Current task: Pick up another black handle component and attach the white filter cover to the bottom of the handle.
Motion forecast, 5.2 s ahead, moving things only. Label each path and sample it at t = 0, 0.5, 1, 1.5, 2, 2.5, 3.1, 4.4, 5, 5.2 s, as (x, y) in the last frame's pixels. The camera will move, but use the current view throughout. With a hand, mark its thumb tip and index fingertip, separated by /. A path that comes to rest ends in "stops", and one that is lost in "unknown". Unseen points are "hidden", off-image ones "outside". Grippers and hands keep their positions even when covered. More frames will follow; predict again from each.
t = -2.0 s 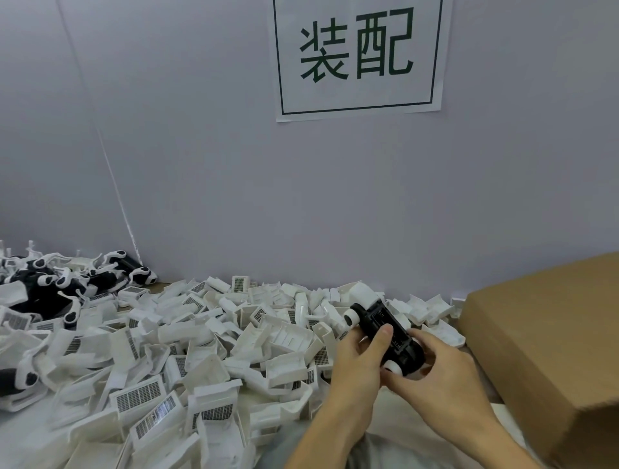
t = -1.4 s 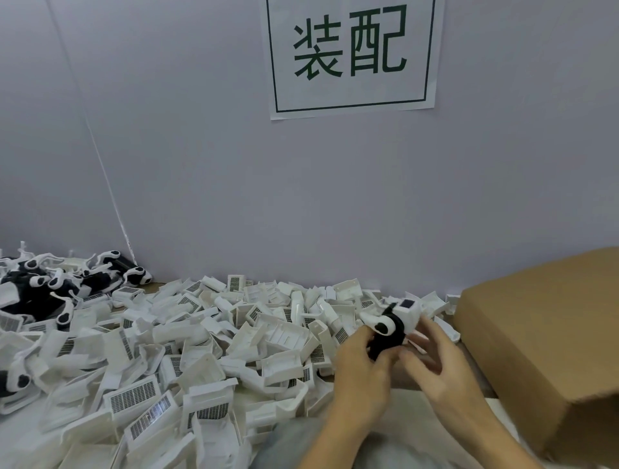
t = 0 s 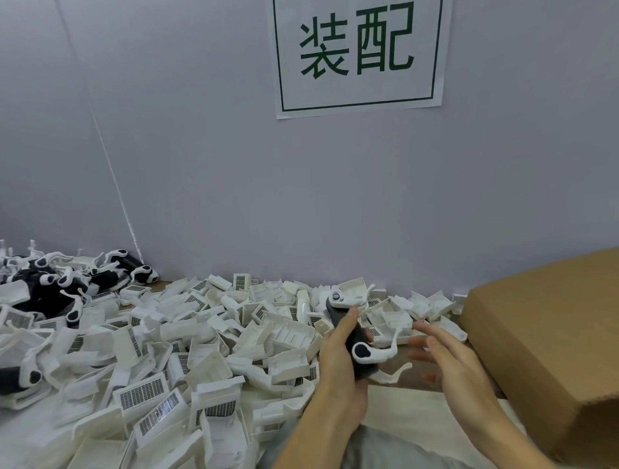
black toy body with white legs: (354, 338) (373, 334) (383, 337) (386, 337) (384, 340) (385, 342) (382, 341) (335, 323) (351, 328) (348, 328)
left hand: (365, 309)/(373, 322) (352, 319)/(378, 318) (362, 320)/(383, 318) (369, 320)/(390, 324) (364, 324)/(384, 323) (367, 325)/(386, 328) (363, 325)/(383, 324) (351, 299)/(353, 316) (365, 310)/(358, 316) (362, 308)/(355, 314)
right hand: (427, 338)/(409, 326) (398, 389)/(372, 345) (387, 375)/(372, 347) (390, 372)/(374, 354) (391, 373)/(373, 359) (392, 374)/(373, 368) (390, 375)/(369, 361) (417, 335)/(411, 329) (395, 319)/(402, 323) (378, 329)/(383, 312)

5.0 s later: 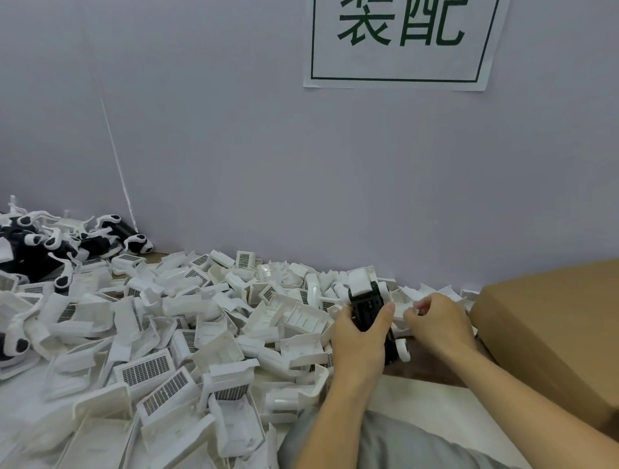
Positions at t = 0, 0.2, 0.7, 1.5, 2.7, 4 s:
black toy body with white legs: (372, 317) (369, 316) (371, 318) (406, 334) (414, 327) (420, 332)
white cover with grid panel: hidden (401, 311) (400, 306) (408, 331) (423, 321) (419, 327)
left hand: (389, 299)/(380, 305) (386, 297)/(377, 302) (387, 298)/(379, 303) (415, 316)/(413, 313) (404, 314)/(431, 310) (407, 297)/(432, 315)
right hand: (410, 311)/(415, 315) (391, 319)/(396, 303) (410, 307)/(411, 323) (419, 310)/(427, 305) (407, 313)/(410, 319) (426, 298)/(403, 319)

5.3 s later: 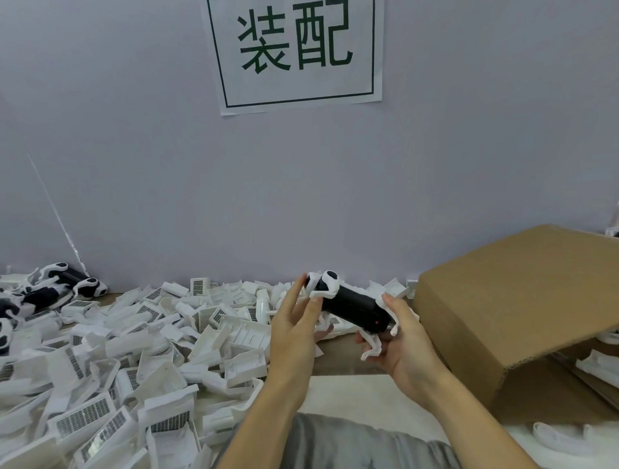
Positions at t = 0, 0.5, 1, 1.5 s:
black toy body with white legs: (352, 307) (345, 312) (358, 338) (565, 166)
white cover with grid panel: (358, 291) (344, 302) (359, 326) hidden
left hand: (316, 293)/(311, 271) (308, 299)/(314, 294) (319, 307)/(326, 306) (311, 320)/(328, 325)
right hand: (377, 297)/(358, 305) (364, 307)/(358, 297) (377, 349)/(371, 342) (559, 169)/(542, 166)

